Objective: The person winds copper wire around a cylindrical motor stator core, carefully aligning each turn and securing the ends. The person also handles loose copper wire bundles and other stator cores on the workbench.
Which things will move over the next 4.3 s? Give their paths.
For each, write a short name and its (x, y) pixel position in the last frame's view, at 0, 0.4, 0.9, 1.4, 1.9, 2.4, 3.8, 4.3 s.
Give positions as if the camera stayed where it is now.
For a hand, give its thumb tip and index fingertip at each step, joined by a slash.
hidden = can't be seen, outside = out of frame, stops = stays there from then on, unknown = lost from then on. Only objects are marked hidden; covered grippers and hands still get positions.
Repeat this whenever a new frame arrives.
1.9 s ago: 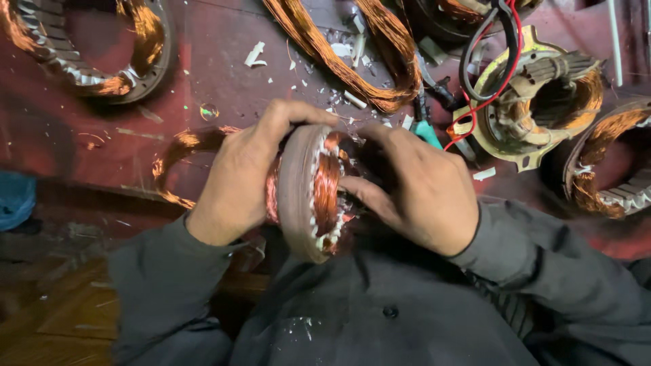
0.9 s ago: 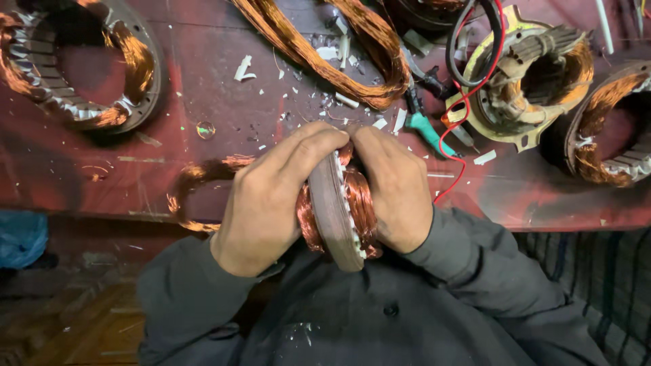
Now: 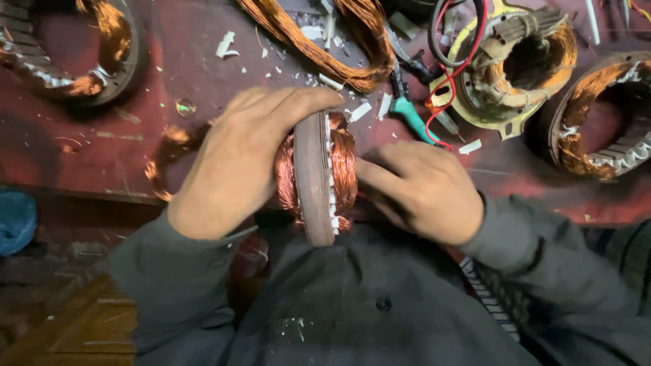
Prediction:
stator core with copper windings: (315, 175) (322, 186) (322, 175) (323, 172) (321, 167) (330, 171) (343, 169) (342, 177)
left hand: (303, 131)/(336, 97) (357, 234)/(266, 165) (349, 201)/(311, 140) (351, 193)/(314, 136) (351, 190)/(308, 129) (361, 189)/(326, 124) (361, 195)/(328, 141) (375, 202)/(344, 140)
right hand: (367, 192)/(351, 164) (364, 181)/(349, 151) (372, 180)/(354, 151) (362, 179)/(357, 157) (358, 181)/(354, 162) (358, 189)/(348, 149) (408, 172)/(365, 139) (404, 195)/(383, 150)

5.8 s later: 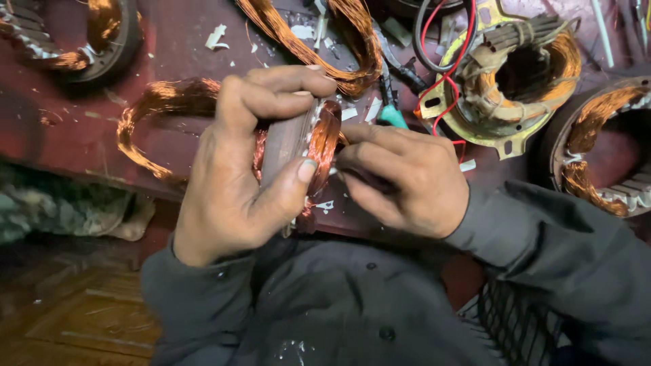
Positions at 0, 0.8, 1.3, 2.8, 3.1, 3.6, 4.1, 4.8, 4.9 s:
stator core with copper windings: (295, 155) (296, 156) (299, 162) (295, 155) (297, 151) (307, 159) (307, 155) (317, 146) (325, 143)
left hand: (312, 160)/(293, 112) (314, 154)/(293, 106) (312, 167)/(291, 118) (319, 186)/(261, 108) (316, 183)/(263, 107) (322, 188)/(260, 119) (316, 187)/(258, 121) (320, 166)/(260, 119) (321, 168)/(262, 123)
right hand: (350, 179)/(344, 159) (346, 148)/(347, 131) (339, 144)/(349, 123) (343, 159)/(348, 124) (344, 163)/(348, 130) (344, 158)/(347, 113) (341, 163)/(346, 115) (349, 162)/(351, 136) (354, 160)/(352, 132)

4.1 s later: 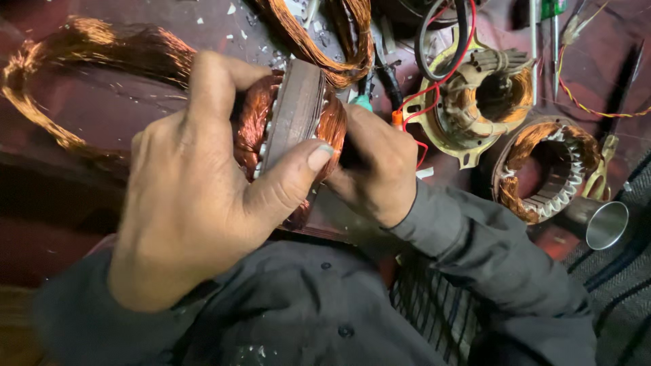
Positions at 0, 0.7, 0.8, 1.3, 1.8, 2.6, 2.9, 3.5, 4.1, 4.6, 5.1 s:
stator core with copper windings: (293, 127) (304, 120) (311, 119) (319, 133) (320, 131) (269, 134) (281, 132) (290, 130) (295, 126) (299, 127) (317, 165)
left hand: (324, 149)/(260, 73) (327, 130)/(256, 74) (328, 132)/(258, 79) (339, 149)/(342, 88) (332, 142)/(340, 85) (303, 161)/(233, 59) (319, 167)/(246, 75) (335, 160)/(268, 81) (336, 142)/(270, 88) (334, 147)/(259, 90) (318, 133)/(337, 84)
right hand: (312, 148)/(328, 98) (322, 147)/(331, 119) (324, 147)/(330, 117) (327, 141)/(334, 111) (327, 138)/(335, 115) (315, 146)/(326, 125) (315, 150)/(332, 109) (325, 144)/(333, 111) (324, 148)/(336, 106) (325, 150)/(339, 107) (337, 139)/(342, 112)

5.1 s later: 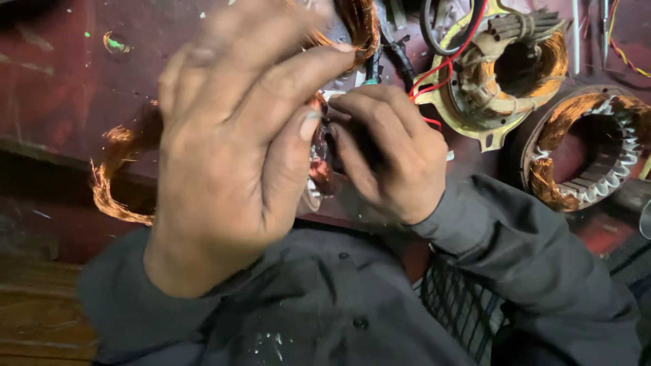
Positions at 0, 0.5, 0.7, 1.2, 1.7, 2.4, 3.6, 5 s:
stator core with copper windings: (310, 153) (296, 148) (299, 160) (333, 168) (295, 145) (299, 102) (260, 123) (262, 139)
loose copper wire coil: (122, 168) (122, 168) (122, 168) (122, 168) (215, 208) (281, 236) (403, 173) (403, 173)
left hand: (300, 118)/(316, 62) (273, 113)/(306, 83) (284, 134)/(326, 99) (320, 165)/(352, 137) (349, 156)/(273, 39) (334, 72)/outside (279, 192)/(218, 126) (272, 214)/(219, 121)
right hand: (339, 124)/(339, 93) (344, 117)/(353, 92) (330, 120)/(341, 91) (333, 121)/(344, 104) (362, 124)/(369, 117) (361, 122)/(367, 113) (308, 196)/(298, 162) (308, 187)/(302, 159)

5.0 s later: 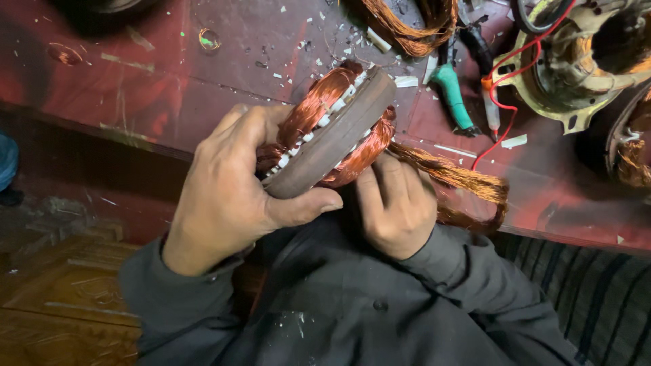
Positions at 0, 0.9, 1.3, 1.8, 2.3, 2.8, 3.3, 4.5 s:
stator core with copper windings: (328, 132) (334, 132) (343, 135) (340, 136) (341, 131) (340, 138) stops
left hand: (340, 206)/(292, 114) (340, 195)/(306, 115) (359, 190)/(312, 133) (361, 189)/(315, 140) (363, 179)/(309, 130) (366, 193)/(308, 144) (373, 188)/(314, 133) (370, 179)/(304, 148)
right hand: (366, 181)/(363, 153) (365, 170)/(363, 145) (357, 170)/(363, 139) (358, 163)/(364, 141) (360, 163)/(366, 142) (366, 172)/(374, 146) (358, 172)/(364, 148) (361, 169)/(369, 141)

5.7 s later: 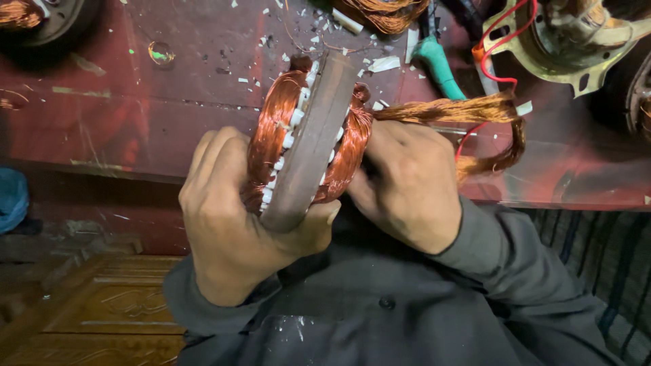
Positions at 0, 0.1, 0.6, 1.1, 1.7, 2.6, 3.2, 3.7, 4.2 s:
stator core with copper windings: (310, 142) (312, 140) (309, 140) (271, 114) (272, 188) (328, 136) (333, 147) (334, 144) (289, 167)
loose copper wire coil: (473, 132) (473, 132) (473, 132) (309, 244) (289, 231) (265, 217) (251, 216) (220, 220) (191, 168)
left hand: (348, 193)/(265, 173) (347, 188)/(262, 174) (333, 196)/(248, 155) (225, 111)/(213, 55) (225, 199)/(231, 172) (278, 174)/(244, 123) (226, 203)/(247, 212) (124, 282)/(169, 250) (92, 253)/(17, 204)
right hand: (340, 165)/(344, 136) (344, 169)/(349, 135) (404, 200)/(418, 196) (484, 290)/(504, 271) (301, 237)/(299, 155) (371, 234)/(364, 167) (372, 245)/(373, 171) (361, 242)/(369, 186) (310, 256)/(326, 223)

